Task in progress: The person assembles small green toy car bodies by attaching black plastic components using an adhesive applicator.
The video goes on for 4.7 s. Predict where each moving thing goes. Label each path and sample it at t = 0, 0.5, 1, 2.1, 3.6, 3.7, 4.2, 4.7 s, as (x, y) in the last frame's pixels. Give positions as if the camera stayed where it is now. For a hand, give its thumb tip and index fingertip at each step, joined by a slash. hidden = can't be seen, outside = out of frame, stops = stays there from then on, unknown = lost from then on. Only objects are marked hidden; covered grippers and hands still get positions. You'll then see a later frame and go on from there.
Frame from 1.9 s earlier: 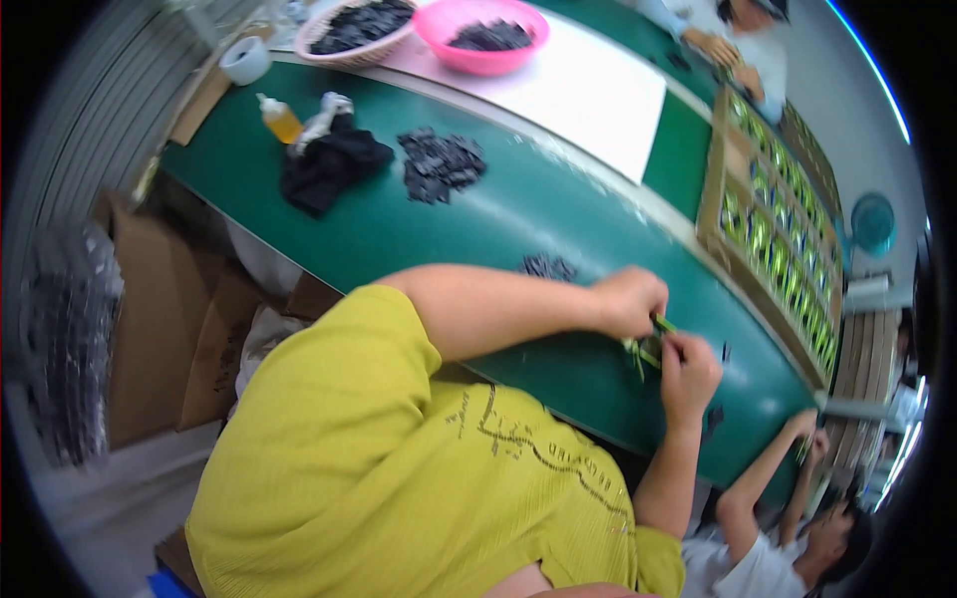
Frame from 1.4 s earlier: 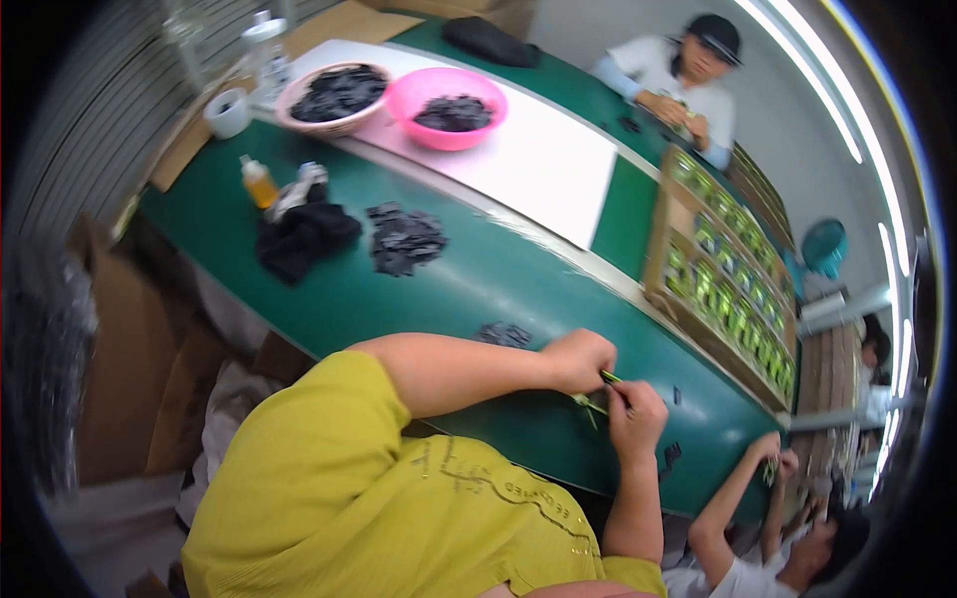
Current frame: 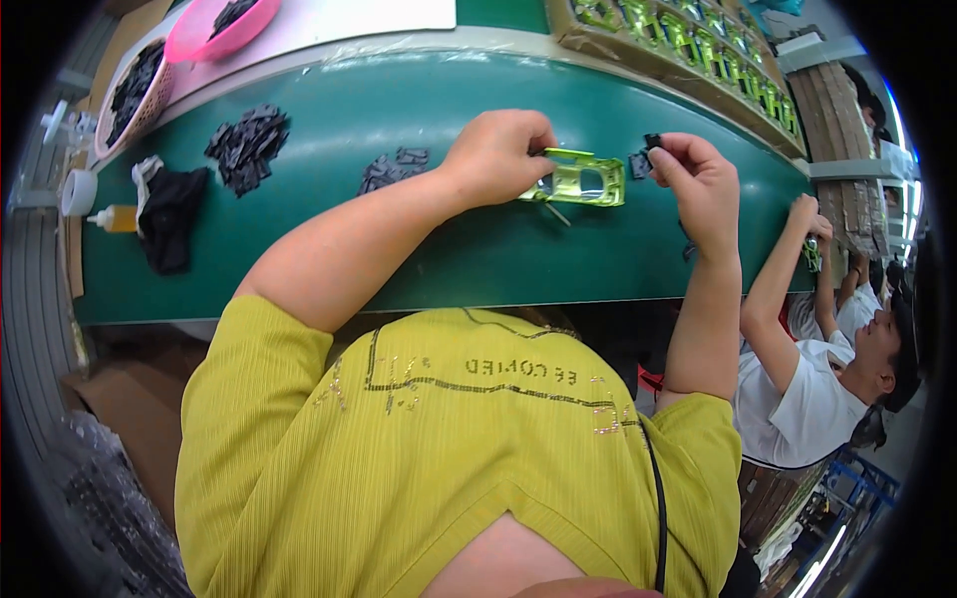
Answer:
green toy car body: (571, 179) (555, 176) stops
small black plastic part: (653, 142) (556, 154) (553, 152) hidden hidden hidden hidden hidden
small black plastic part: hidden hidden hidden (689, 241) (556, 159) stops
right hand: (653, 152)/(656, 152) (575, 165)/(574, 161) (574, 160)/(575, 159) (695, 247)/(689, 245) (580, 168)/(581, 164) (580, 169)/(581, 164) (572, 162)/(577, 156) (574, 167)/(581, 163)

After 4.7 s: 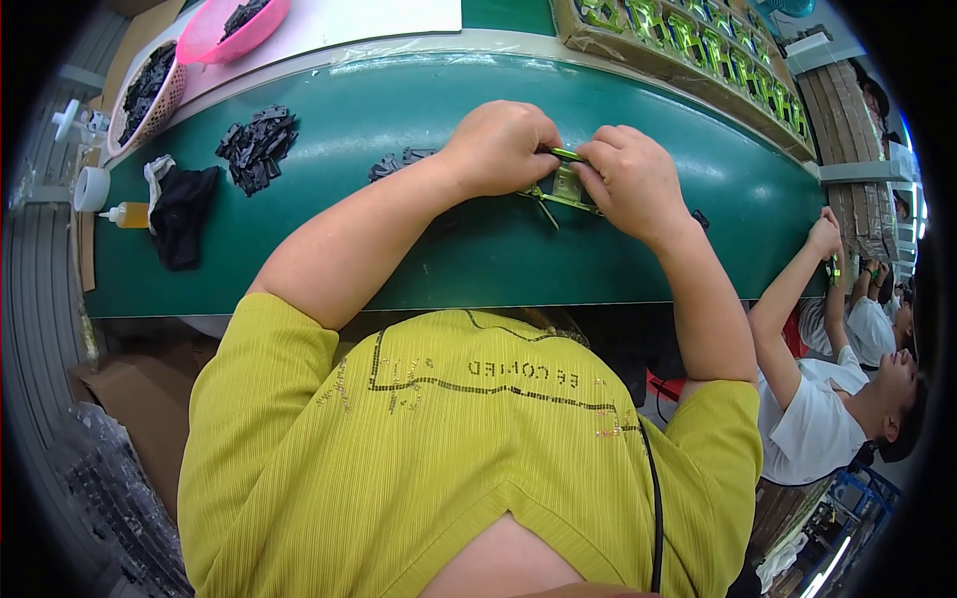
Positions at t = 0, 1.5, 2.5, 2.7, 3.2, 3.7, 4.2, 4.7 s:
green toy car body: (565, 179) (571, 147) (580, 191) (574, 173) (573, 188) (572, 192) (554, 101) (544, 95)
left hand: (554, 162)/(551, 148) (562, 165)/(559, 150) (572, 127)/(554, 152) (563, 108)/(548, 135) (566, 117)/(549, 145) (569, 120)/(549, 150) (523, 60)/(521, 93) (520, 56)/(504, 88)
right hand: (584, 168)/(591, 164) (573, 172)/(578, 152) (588, 149)/(588, 140) (586, 134)/(586, 124) (594, 146)/(593, 138) (578, 146)/(576, 137) (574, 142)/(577, 124) (551, 151)/(555, 120)

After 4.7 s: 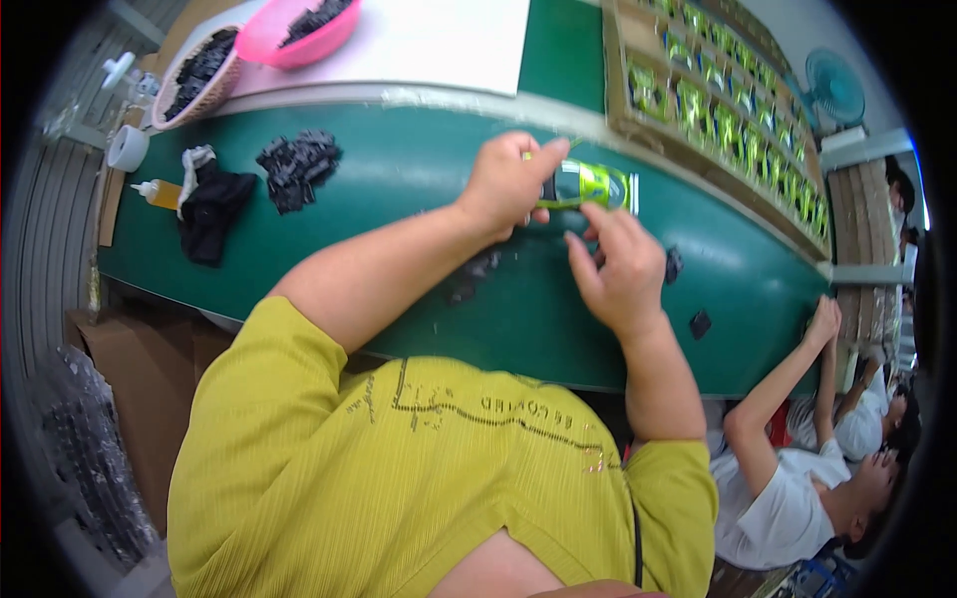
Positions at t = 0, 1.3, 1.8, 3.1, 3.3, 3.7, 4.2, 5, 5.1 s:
green toy car body: (580, 185) (583, 186) (553, 175) (613, 215) (593, 184) (590, 180) (588, 189) (597, 197) (595, 198)
left hand: (565, 142)/(544, 170) (573, 147)/(531, 172) (552, 140)/(516, 164) (595, 175)/(549, 193) (573, 146)/(539, 172) (564, 135)/(543, 158) (564, 143)/(542, 166) (558, 132)/(557, 169) (556, 132)/(554, 170)
right hand: (574, 242)/(585, 213) (564, 239)/(575, 213) (547, 243)/(559, 220) (589, 228)/(582, 258) (590, 219)/(566, 227) (582, 234)/(594, 226) (576, 237)/(586, 231) (603, 248)/(573, 260) (600, 250)/(574, 262)

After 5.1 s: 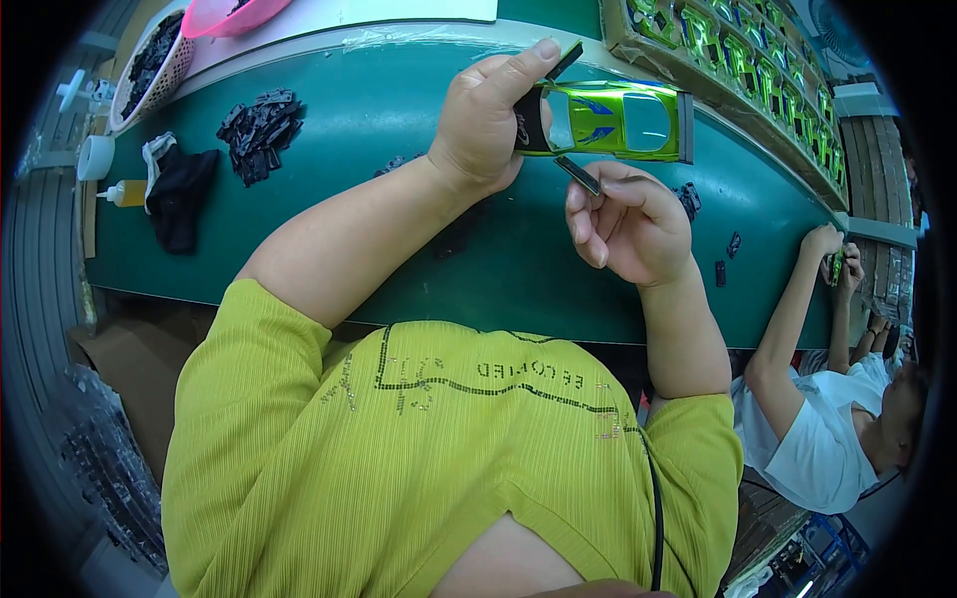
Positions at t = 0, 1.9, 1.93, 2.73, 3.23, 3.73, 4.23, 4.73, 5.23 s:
green toy car body: (600, 121) (623, 139) (625, 134) (622, 130) (607, 128) (608, 127) (611, 129) (593, 113) (594, 135)
left hand: (546, 47)/(548, 91) (598, 97)/(540, 126) (596, 87)/(540, 120) (592, 90)/(538, 125) (572, 74)/(519, 120) (576, 76)/(522, 120) (575, 74)/(534, 115) (558, 57)/(554, 90) (559, 67)/(560, 107)
right hand: (610, 181)/(580, 197) (592, 166)/(590, 175) (591, 166)/(588, 176) (595, 169)/(584, 192) (617, 167)/(600, 199) (604, 159)/(595, 194) (593, 156)/(584, 186) (586, 173)/(600, 162) (578, 176)/(586, 178)

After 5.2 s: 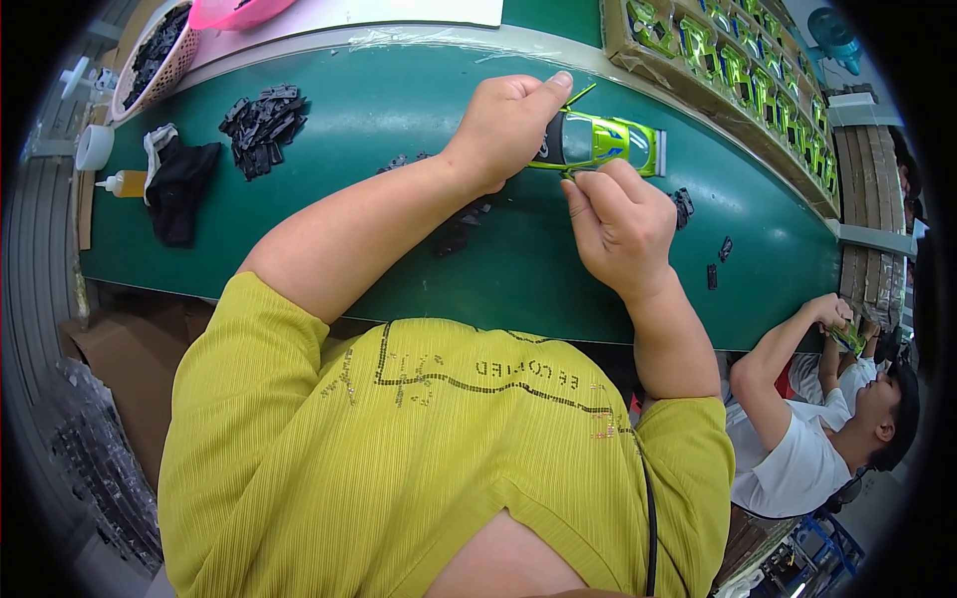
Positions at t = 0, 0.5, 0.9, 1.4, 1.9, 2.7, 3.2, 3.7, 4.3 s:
green toy car body: (592, 144) (585, 227) (591, 229) (573, 176) (630, 110) outside outside stops
green toy car body: outside outside outside outside outside outside outside outside (521, 103)
left hand: (561, 77)/(560, 115) (603, 128)/(570, 167) (610, 135)/(576, 177) (573, 103)/(545, 144) (554, 66)/(553, 86) (547, 113)/(541, 94) (550, 123)/(543, 114) (555, 132)/(552, 116) (537, 88)/(523, 55)
right hand: (576, 183)/(584, 185) (618, 185)/(620, 164) (614, 190)/(617, 182) (563, 227)/(592, 142) (653, 158)/(674, 108) outside/(721, 21) (727, 15)/(736, 26) (705, 28)/(731, 38) (584, 50)/(589, 38)

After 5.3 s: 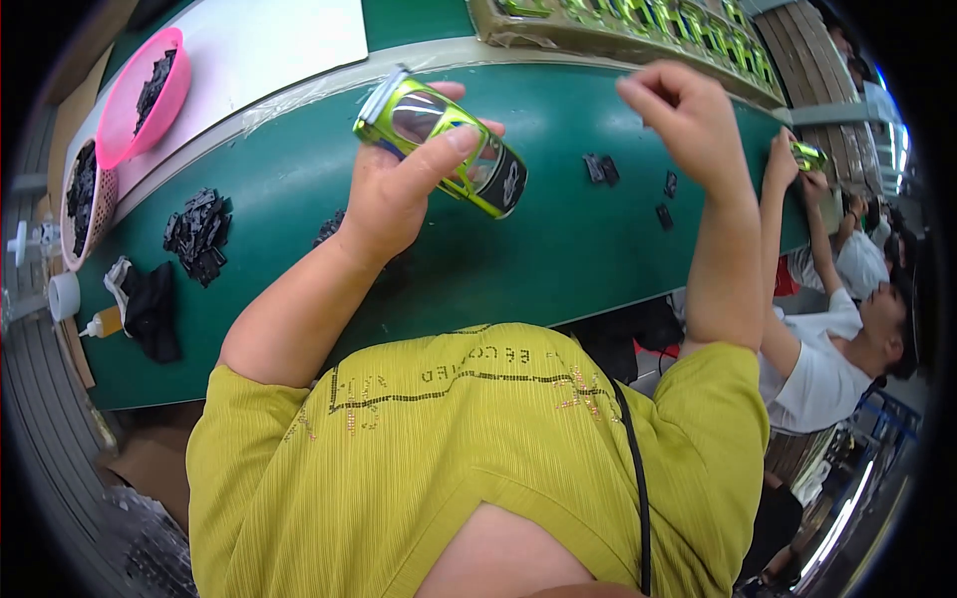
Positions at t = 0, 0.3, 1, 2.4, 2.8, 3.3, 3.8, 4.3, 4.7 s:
green toy car body: (444, 147) (517, 176) (507, 245) (487, 241) (497, 241) (509, 242) (515, 226) (517, 237) (511, 232)
small black plastic part: (664, 217) (664, 217) (679, 195) (519, 199) (512, 193) (517, 195) hidden hidden hidden
small black plastic part: hidden hidden (617, 175) (617, 175) (617, 171) (617, 166) (617, 162) (525, 222) (511, 223)
left hand: (460, 129)/(459, 81) (561, 202)/(523, 167) (486, 213)/(489, 190) (501, 203)/(504, 186) (500, 199)/(499, 183) (495, 203)/(494, 193) (490, 237)/(514, 176) (495, 220)/(536, 176) (496, 218)/(535, 176)
right hand: (629, 89)/(633, 90) (685, 207)/(689, 211) (680, 205)/(676, 198) (528, 212)/(533, 206) (530, 203)/(533, 199) (530, 208)/(539, 196) (623, 172)/(635, 168) (552, 228)/(545, 220) (543, 229)/(534, 223)

